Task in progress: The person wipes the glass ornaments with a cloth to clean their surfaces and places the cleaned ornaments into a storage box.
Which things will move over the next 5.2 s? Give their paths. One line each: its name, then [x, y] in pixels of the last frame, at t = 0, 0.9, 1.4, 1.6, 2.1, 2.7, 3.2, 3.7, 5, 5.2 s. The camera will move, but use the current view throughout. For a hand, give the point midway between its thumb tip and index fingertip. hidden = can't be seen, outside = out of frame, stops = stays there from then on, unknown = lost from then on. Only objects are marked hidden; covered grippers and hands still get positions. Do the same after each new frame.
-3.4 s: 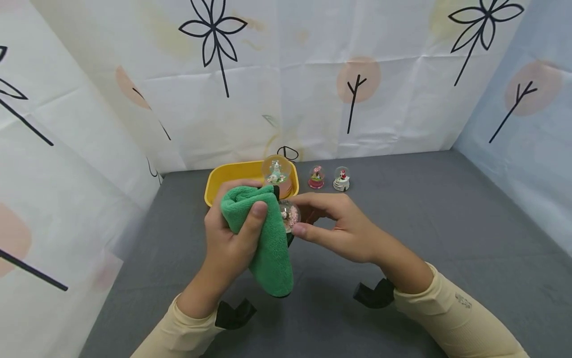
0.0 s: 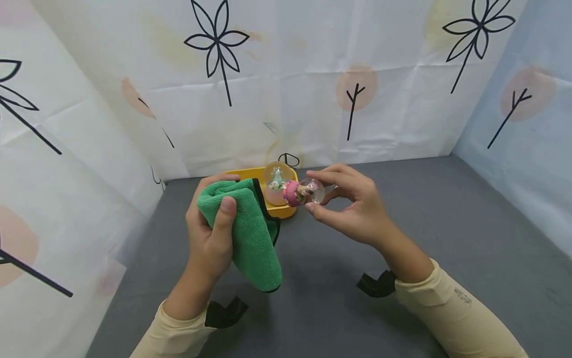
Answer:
green cloth with black trim: [248, 230] [226, 223] [192, 212] [182, 210] [173, 212] [181, 213] [190, 216] [196, 216] [223, 221] [227, 222]
small snow globe with bright pink base: [303, 192] [270, 185] [255, 197] [250, 200] stops
left hand: [233, 187] [207, 179] [163, 169] [152, 168] [144, 167] [152, 167] [164, 169] [172, 171] [205, 176] [211, 177]
right hand: [308, 194] [265, 185] [250, 199] [246, 201] [245, 204] [251, 204] [265, 193] [301, 178] [347, 188] [345, 188]

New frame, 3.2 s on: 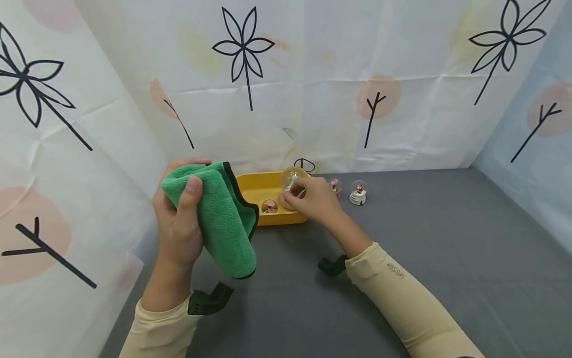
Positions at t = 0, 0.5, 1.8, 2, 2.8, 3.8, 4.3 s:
green cloth with black trim: [220, 217] [226, 217] [251, 224] [255, 225] [263, 228] [283, 260] [282, 273]
small snow globe with white base: [358, 193] [358, 193] [358, 193] [358, 193] [360, 192] [326, 210] [305, 243]
left hand: [198, 171] [206, 172] [235, 179] [241, 179] [253, 184] [269, 218] [267, 228]
right hand: [284, 197] [320, 183] [364, 195] [362, 195] [361, 197] [329, 218] [309, 250]

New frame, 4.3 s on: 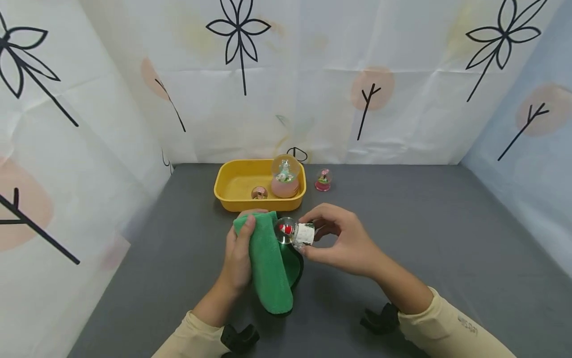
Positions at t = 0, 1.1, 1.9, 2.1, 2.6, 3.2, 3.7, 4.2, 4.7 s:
green cloth with black trim: [271, 261] [279, 267] [280, 271] [279, 271] [276, 266] [274, 266] [278, 269] [281, 269] [276, 266]
left hand: [258, 217] [279, 226] [282, 231] [283, 232] [277, 228] [274, 224] [276, 227] [280, 230] [273, 225]

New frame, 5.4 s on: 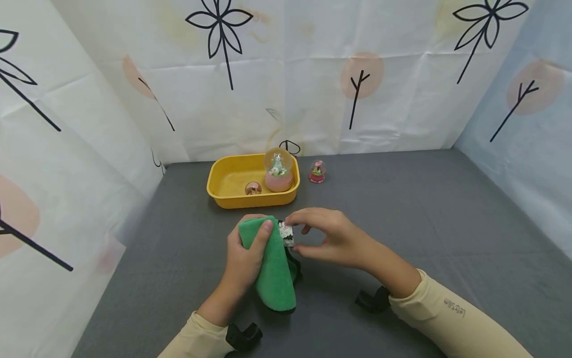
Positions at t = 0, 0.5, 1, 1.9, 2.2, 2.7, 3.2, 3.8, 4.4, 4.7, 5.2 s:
right hand: [289, 239] [289, 235] [289, 234] [288, 237] [287, 234] [288, 230] [290, 235] [289, 241] [286, 240] [286, 237] [289, 226]

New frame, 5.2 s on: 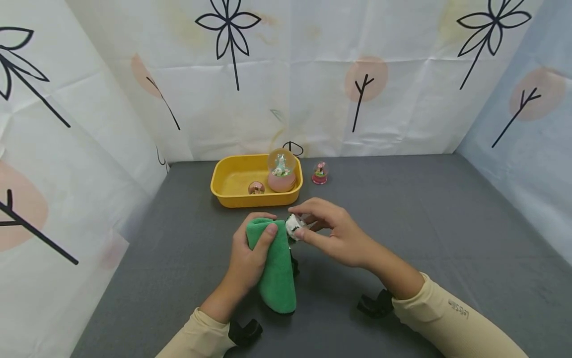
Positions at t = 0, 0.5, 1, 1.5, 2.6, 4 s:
small snow globe with white base: [293, 228] [308, 220] [305, 223] [305, 228] [296, 236] [289, 234]
right hand: [292, 224] [303, 206] [294, 223] [292, 231] [293, 232] [289, 234]

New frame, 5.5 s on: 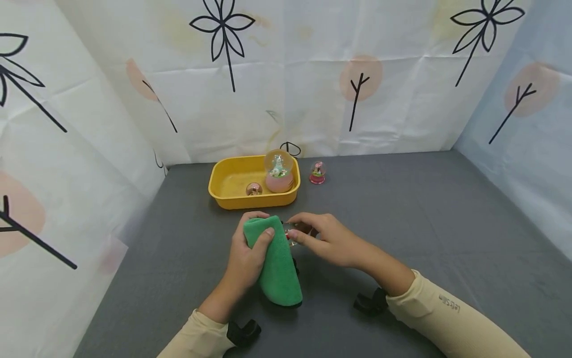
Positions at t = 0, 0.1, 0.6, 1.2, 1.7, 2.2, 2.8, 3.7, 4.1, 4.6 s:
green cloth with black trim: [277, 261] [277, 261] [290, 260] [304, 264] [301, 267] [299, 263] [300, 266] stops
small snow globe with white base: [289, 235] [289, 235] [302, 235] [322, 240] stops
left hand: [269, 223] [269, 223] [283, 223] [305, 225] [303, 225] [300, 224] [302, 229] [303, 236] stops
right hand: [286, 233] [286, 233] [298, 233] [318, 237] [318, 238] [318, 241] [317, 240] [322, 234] [323, 238] [319, 238]

